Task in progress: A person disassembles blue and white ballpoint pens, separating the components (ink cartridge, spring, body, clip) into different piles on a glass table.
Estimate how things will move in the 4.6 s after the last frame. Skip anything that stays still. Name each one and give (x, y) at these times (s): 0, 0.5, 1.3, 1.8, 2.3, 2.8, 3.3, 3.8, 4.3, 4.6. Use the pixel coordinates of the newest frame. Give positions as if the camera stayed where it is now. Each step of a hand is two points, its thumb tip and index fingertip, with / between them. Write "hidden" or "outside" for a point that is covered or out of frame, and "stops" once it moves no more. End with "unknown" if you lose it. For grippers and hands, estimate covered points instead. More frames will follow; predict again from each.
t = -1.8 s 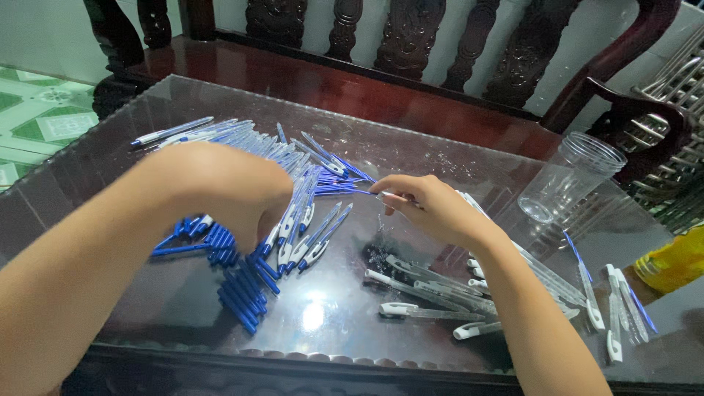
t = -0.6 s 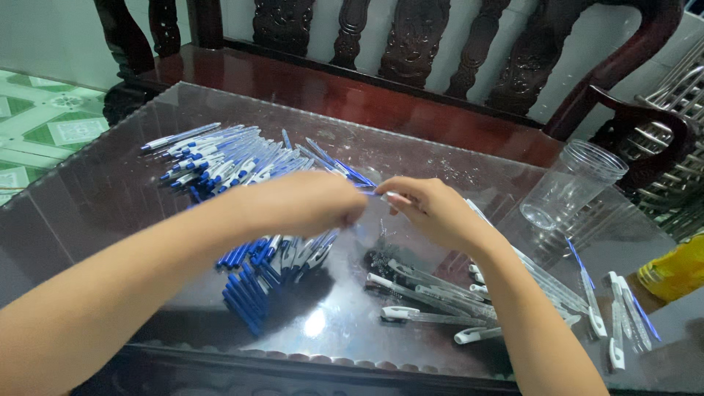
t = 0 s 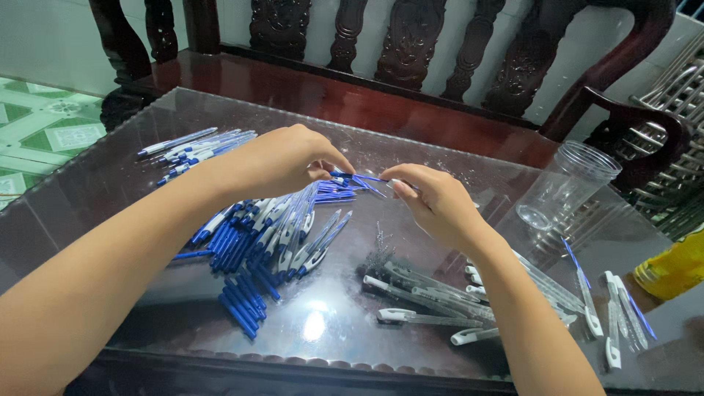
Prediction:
clear pen barrel with white clip and blue refill: (405, 186) (400, 190) (405, 190) (405, 190) (412, 181) (401, 184) (399, 184) (398, 186) (330, 154) hidden
blue pen plunger tube: (340, 175) (340, 150) (345, 156) (342, 151) (355, 145) (365, 173) (371, 181) hidden hidden hidden
left hand: (329, 176)/(354, 171) (346, 157)/(359, 128) (349, 158)/(351, 134) (346, 154)/(347, 130) (338, 134)/(347, 125) (356, 177)/(345, 164) (370, 183)/(356, 179) (377, 183)/(355, 182) (293, 161)/(293, 165) (214, 191)/(219, 181)
right hand: (396, 181)/(380, 176) (392, 187)/(374, 182) (395, 186)/(375, 180) (394, 187)/(374, 182) (405, 176)/(388, 165) (389, 184)/(384, 170) (388, 184)/(387, 174) (384, 185)/(384, 177) (415, 191)/(412, 157) (457, 215)/(453, 208)

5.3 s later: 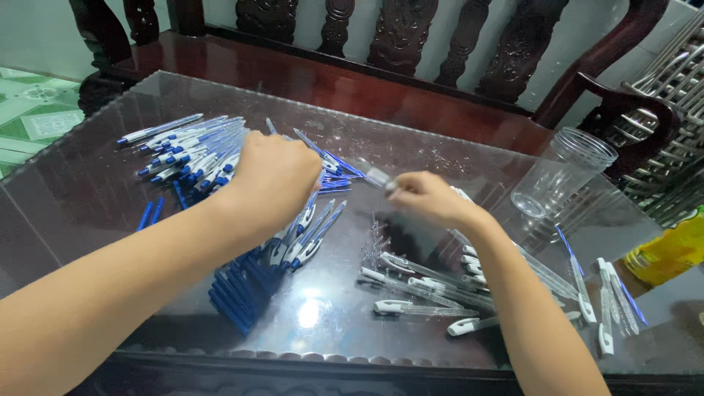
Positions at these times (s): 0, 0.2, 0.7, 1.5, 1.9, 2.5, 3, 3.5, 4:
clear pen barrel with white clip: (382, 181) (380, 203) (391, 199) (387, 201) (383, 199) (399, 166) (397, 179) (400, 177) (401, 172)
left hand: (310, 182)/(290, 183) (315, 202)/(299, 201) (331, 215)/(323, 212) (349, 193)/(342, 192) (359, 192)/(353, 190) (321, 196)/(319, 186) (322, 184)/(326, 187) (349, 179)/(348, 181) (335, 160)/(335, 168)
right hand: (393, 198)/(392, 200) (386, 225)/(386, 223) (396, 218)/(405, 222) (384, 204)/(383, 206) (384, 202)/(378, 200) (401, 163)/(385, 165) (401, 182)/(385, 169) (404, 178)/(387, 165) (408, 174)/(386, 160)

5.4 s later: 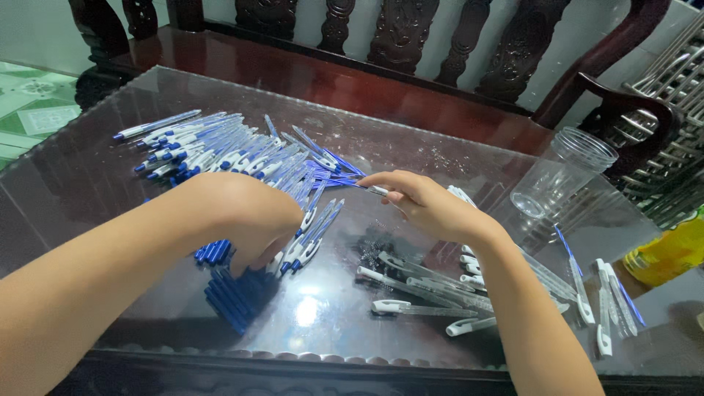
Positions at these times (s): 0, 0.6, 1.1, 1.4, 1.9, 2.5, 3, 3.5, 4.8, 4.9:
clear pen barrel with white clip: (385, 192) (384, 195) (390, 179) (390, 181) (390, 182) (390, 166) (386, 176) (388, 176) hidden hidden
blue ink refill: (352, 185) (349, 189) (357, 167) (357, 170) (360, 172) hidden hidden hidden hidden hidden
blue pen plunger tube: hidden hidden (317, 160) (316, 160) (337, 163) (348, 158) (349, 168) hidden hidden hidden
left hand: (227, 273)/(253, 267) (231, 267)/(257, 260) (311, 165)/(310, 163) (309, 165)/(311, 160) (326, 162)/(330, 160) (327, 155)/(338, 152) (350, 173)/(373, 143) (354, 173)/(371, 146) (251, 142)/(230, 147) (265, 139)/(244, 150)
right hand: (389, 192)/(358, 182) (388, 195)/(360, 185) (398, 181)/(367, 163) (397, 181)/(365, 166) (395, 184)/(368, 167) (399, 175)/(372, 150) (382, 183)/(379, 149) (379, 181)/(373, 149) (387, 216)/(383, 210) (378, 220)/(376, 215)

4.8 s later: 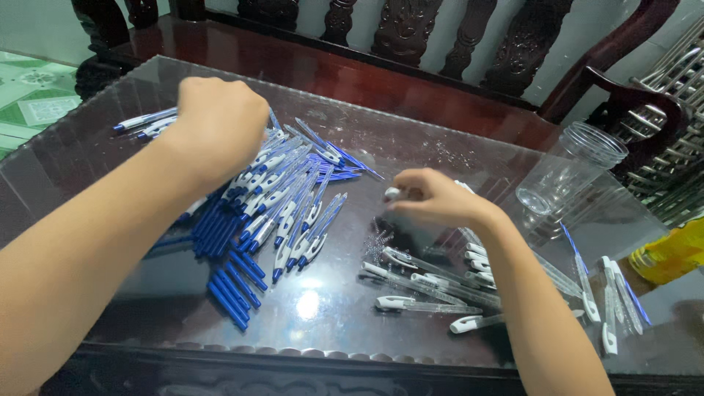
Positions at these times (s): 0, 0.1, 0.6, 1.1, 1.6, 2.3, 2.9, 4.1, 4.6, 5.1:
clear pen barrel with white clip: (395, 195) (389, 200) (383, 201) (374, 202) (378, 177) (383, 183) (437, 168) (439, 146) (421, 180) (396, 181)
blue ink refill: hidden hidden hidden hidden hidden hidden hidden (392, 162) (388, 171) (375, 176)
left hand: (253, 132)/(232, 138) (267, 129)/(246, 141) (311, 148)/(298, 163) (336, 179)/(326, 182) (357, 191)/(350, 188) (353, 170)/(346, 177) (349, 141)/(355, 137) (372, 155)/(379, 152) (351, 166)/(360, 164) (375, 176)/(376, 172)
right hand: (390, 209)/(387, 203) (382, 213)/(380, 209) (367, 214)/(372, 215) (364, 215)/(367, 213) (365, 189)/(367, 195) (371, 191)/(357, 186) (431, 136)/(429, 111) (434, 149)/(430, 132) (413, 190)/(401, 176) (388, 193)/(376, 175)

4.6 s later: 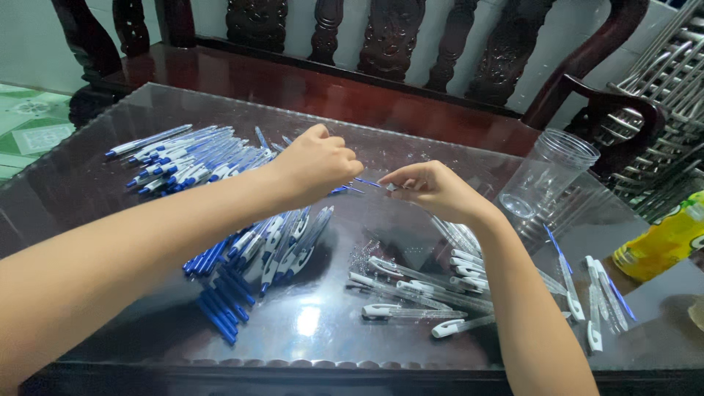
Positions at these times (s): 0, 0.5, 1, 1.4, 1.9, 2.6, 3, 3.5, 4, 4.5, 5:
clear pen barrel with white clip: (398, 189) (373, 191) (371, 198) (372, 200) (381, 186) (379, 189) (379, 189) (385, 181) (383, 181) (367, 180) (356, 187)
blue ink refill: (368, 183) (354, 188) (337, 194) (337, 196) (348, 175) (344, 178) (350, 180) (352, 173) hidden hidden hidden
blue pen plunger tube: hidden hidden hidden hidden (294, 162) (312, 168) (330, 174) (324, 165) (343, 176) (337, 179) (331, 183)
left hand: (334, 179)/(341, 177) (353, 187)/(354, 184) (176, 244)/(162, 237) (174, 262)/(151, 250) (289, 169)/(295, 162) (297, 172)/(302, 170) (310, 169)/(317, 168) (312, 164)/(319, 161) (325, 175)/(326, 170) (321, 183)/(329, 172) (318, 167)/(305, 186)
right hand: (391, 199)/(380, 187) (366, 203)/(354, 187) (364, 209)/(352, 201) (364, 208)/(352, 202) (377, 192)/(361, 178) (375, 196)/(362, 181) (374, 193)/(356, 181) (380, 185)/(362, 172) (368, 186)/(364, 171) (360, 187)/(352, 167) (354, 194)/(345, 175)

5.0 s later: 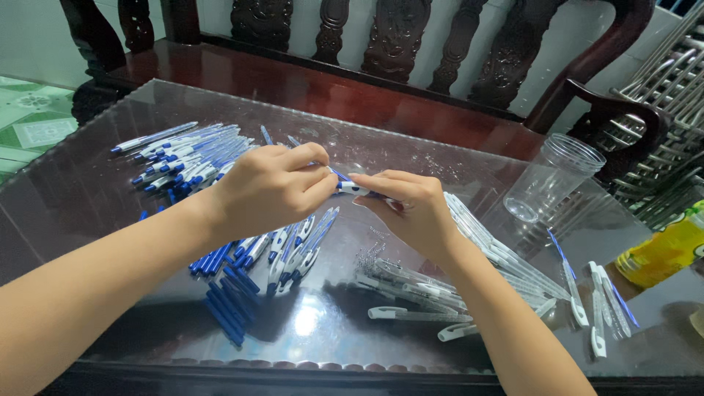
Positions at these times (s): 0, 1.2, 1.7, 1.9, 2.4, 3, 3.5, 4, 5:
clear pen barrel with white clip: hidden (438, 206) (422, 178) (397, 207) (385, 211) (377, 202) (373, 199) (402, 160) (389, 185)
left hand: (325, 170)/(312, 189) (202, 180)/(211, 192) (261, 163)/(244, 173) (282, 177)/(268, 186) (304, 212)/(296, 211) (339, 187)/(338, 186) (355, 200)/(344, 196) (332, 186)/(342, 174) (325, 168)/(316, 170)
right hand: (361, 197)/(352, 179) (450, 215)/(445, 205) (414, 189)/(424, 184) (385, 222)/(387, 220) (379, 230)/(383, 229) (361, 211)/(355, 212) (359, 212)/(347, 203) (395, 166)/(376, 154) (380, 188)/(367, 173)

